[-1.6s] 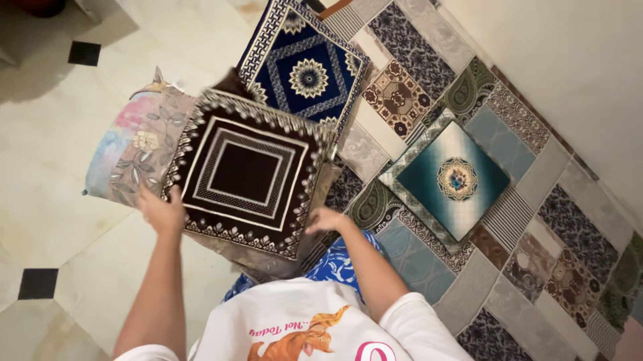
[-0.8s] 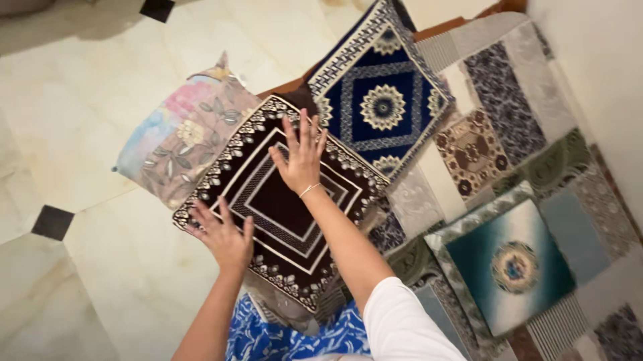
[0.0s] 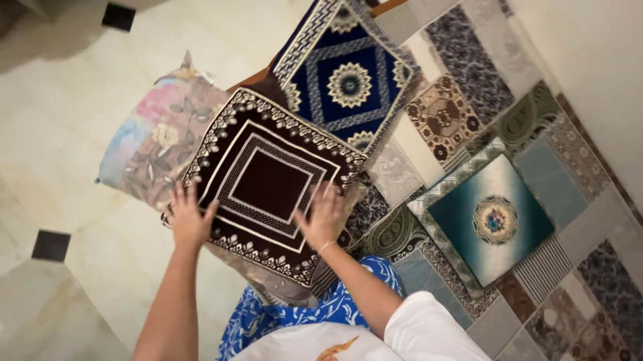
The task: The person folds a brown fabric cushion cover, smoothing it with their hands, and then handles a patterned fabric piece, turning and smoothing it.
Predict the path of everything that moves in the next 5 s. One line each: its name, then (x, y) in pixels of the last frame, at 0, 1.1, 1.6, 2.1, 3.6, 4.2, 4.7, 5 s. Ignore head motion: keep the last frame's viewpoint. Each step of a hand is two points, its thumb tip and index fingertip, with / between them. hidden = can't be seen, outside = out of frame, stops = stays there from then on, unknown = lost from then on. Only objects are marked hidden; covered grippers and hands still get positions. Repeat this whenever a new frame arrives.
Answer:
dark brown cushion with white square pattern: (270, 186) (516, 287) (527, 267) (516, 250) stops
beige floral pillowcase: (176, 150) (176, 150) (176, 150) (176, 150) (285, 205) (339, 258) (339, 269) (329, 277)
pastel blue and pink pillow: (136, 130) (136, 130) (136, 130) (136, 130) (175, 140) (273, 171) (262, 195) (234, 199)
left hand: (217, 203)/(190, 181) (498, 258)/(479, 240) (441, 241)/(461, 213) (357, 203)/(358, 165) (211, 172)/(195, 161) (345, 257)/(340, 251) (331, 286)/(327, 277) (316, 260)/(317, 241)
right hand: (295, 211)/(317, 186) (553, 341)/(543, 339) (508, 289)/(531, 287) (427, 224)/(444, 205) (341, 240)/(347, 209) (340, 162)/(372, 121) (360, 155)/(348, 140) (346, 182)/(336, 178)

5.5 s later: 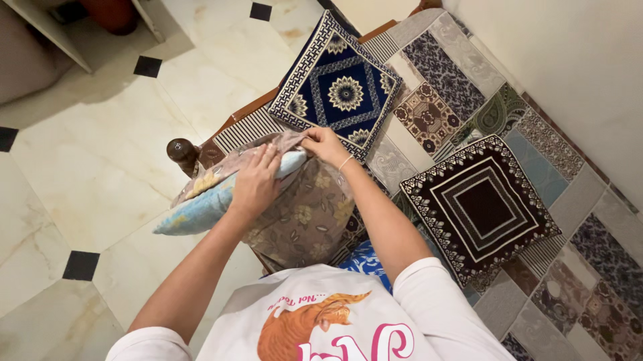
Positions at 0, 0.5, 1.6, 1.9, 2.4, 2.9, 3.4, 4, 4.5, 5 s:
beige floral pillowcase: (299, 211) (293, 210) (325, 214) (327, 212) (321, 214) (325, 216) (304, 174) (337, 130) (331, 123) (338, 122)
pastel blue and pink pillow: (221, 199) (254, 138) (345, 160) (354, 166) (388, 171) (385, 176) (410, 160) (436, 180) (430, 172) (436, 162)
left hand: (277, 181)/(278, 153) (251, 110)/(243, 88) (270, 176)/(264, 140) (299, 179)/(302, 146) (320, 170)/(316, 152) (290, 143)/(286, 147) (264, 115)/(260, 118) (292, 166)/(278, 159) (312, 166)/(295, 154) (314, 157)/(296, 153)
right hand: (301, 141)/(299, 144) (324, 115)/(321, 108) (405, 166)/(413, 153) (404, 186)/(417, 161) (336, 184)/(360, 171) (366, 158)/(389, 155) (467, 140)/(477, 141) (489, 176)/(498, 182) (433, 213)/(437, 213) (445, 200)/(439, 200)

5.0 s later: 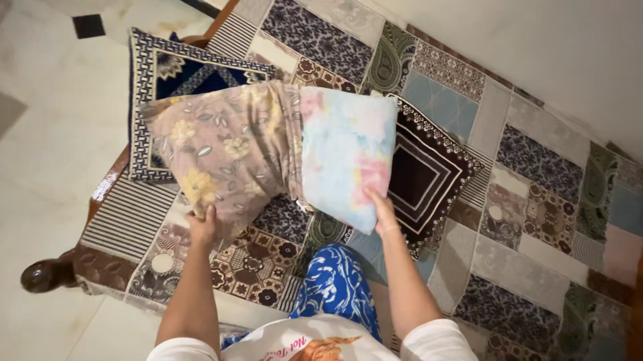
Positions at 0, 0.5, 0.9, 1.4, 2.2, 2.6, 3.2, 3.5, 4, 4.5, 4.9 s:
beige floral pillowcase: (223, 150) (241, 170) (233, 178) (230, 178) (244, 172) (232, 167) (205, 178) (210, 176) (209, 171) (196, 165) (215, 187)
pastel blue and pink pillow: (344, 152) (365, 154) (385, 157) (354, 167) (353, 166) (356, 179) (343, 167) (339, 167) (350, 148) (357, 158) (350, 165)
left hand: (213, 202)/(193, 204) (167, 208)/(176, 214) (122, 199)/(128, 204) (175, 208)/(186, 217) (173, 175)/(191, 162) (170, 170)/(194, 155) (252, 207)/(262, 210) (248, 208)/(252, 204) (185, 217)/(187, 211) (127, 189)/(135, 194) (155, 212)/(121, 214)
right hand: (366, 190)/(363, 189) (420, 138)/(409, 120) (455, 144)/(436, 131) (327, 176)/(324, 166) (342, 203)/(341, 208) (292, 221)/(286, 223) (274, 198)/(266, 202) (297, 199)/(283, 204) (309, 165)/(305, 168) (319, 158)/(318, 170) (311, 194)/(311, 206)

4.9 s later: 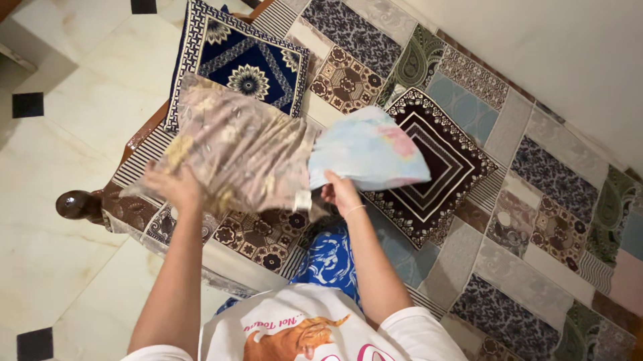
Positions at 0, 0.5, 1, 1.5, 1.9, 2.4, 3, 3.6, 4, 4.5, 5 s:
beige floral pillowcase: (239, 152) (243, 170) (242, 161) (240, 169) (240, 167) (243, 179) (232, 188) (237, 177) (242, 165) (247, 180) (240, 179)
pastel blue and pink pillow: (367, 152) (359, 171) (360, 167) (362, 169) (360, 178) (359, 216) (355, 222) (352, 212) (339, 213) (335, 222) (341, 237)
left hand: (183, 166)/(153, 163) (252, 164)/(234, 148) (281, 190)/(263, 158) (283, 196)/(267, 166) (287, 158)/(275, 138) (288, 174)/(283, 164) (193, 144)/(184, 134) (185, 138)/(176, 131) (199, 122)/(182, 116) (203, 128)/(207, 131) (175, 130)/(183, 136)
right hand: (327, 173)/(325, 185) (323, 161)/(325, 159) (316, 164)/(317, 132) (313, 146)/(318, 143) (309, 165)/(318, 147) (306, 215)/(309, 212) (320, 209)/(324, 204) (342, 201)/(345, 190) (324, 220)/(332, 216) (325, 220)/(332, 198) (292, 212)/(302, 193)

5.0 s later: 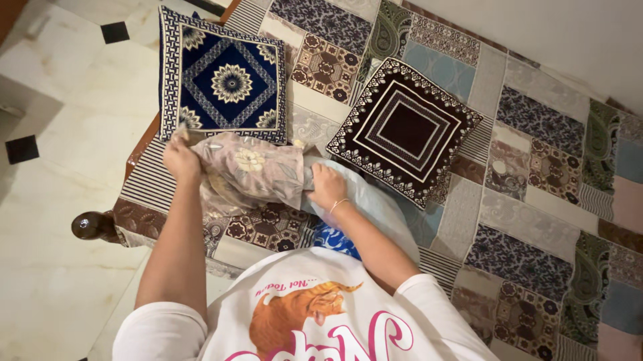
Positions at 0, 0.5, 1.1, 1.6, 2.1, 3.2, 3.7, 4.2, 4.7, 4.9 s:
beige floral pillowcase: (249, 174) (218, 184) (248, 149) (247, 157) (226, 161) (157, 209) (173, 188) (173, 203) (103, 265) (93, 317)
pastel blue and pink pillow: (362, 206) (369, 208) (347, 195) (347, 199) (354, 199) (362, 128) (341, 136) stops
left hand: (177, 137)/(185, 143) (44, 197)/(53, 183) (247, 157)/(256, 112) (205, 148)/(205, 141) (152, 150)/(151, 145) (138, 208)/(130, 206) (177, 184)/(176, 180) (178, 251)/(140, 222) (61, 299)/(71, 284) (21, 340)/(26, 331)
right hand: (308, 194)/(314, 172) (357, 175)/(362, 159) (321, 167)/(335, 147) (325, 176)/(334, 154) (340, 179)/(344, 164) (393, 123)/(399, 106) (268, 195)/(269, 155) (179, 172)/(173, 168) (111, 275)/(93, 239) (86, 285)/(89, 280)

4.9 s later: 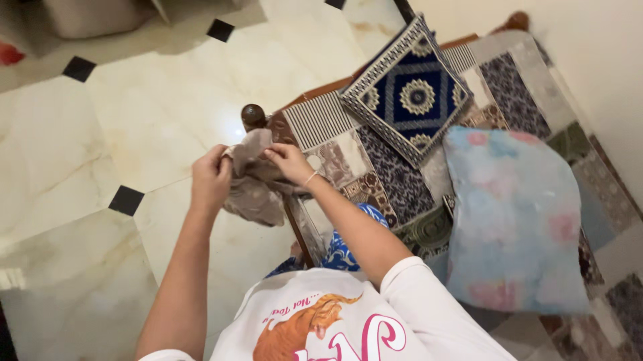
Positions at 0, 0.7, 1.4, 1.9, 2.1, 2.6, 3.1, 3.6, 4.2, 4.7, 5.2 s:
beige floral pillowcase: (253, 178) (213, 191) (204, 195) (206, 199) (210, 197) (201, 184) (205, 201) (202, 208) (191, 210) (203, 193) (191, 186)
left hand: (228, 155)/(232, 153) (140, 175)/(144, 153) (128, 181)/(135, 170) (177, 182)/(171, 172) (141, 180)/(143, 163) (148, 166)/(155, 144) (173, 187)/(170, 170) (173, 210)/(160, 194) (173, 215)/(155, 208) (187, 194)/(163, 182) (159, 172)/(153, 160)
right hand: (262, 155)/(260, 153) (220, 165)/(215, 156) (240, 173)/(236, 156) (221, 146)/(208, 144) (208, 172)/(200, 162) (220, 140)/(211, 124) (222, 164)/(206, 151) (213, 178)/(200, 172) (181, 178)/(161, 183) (193, 169)/(161, 171) (167, 153)/(138, 151)

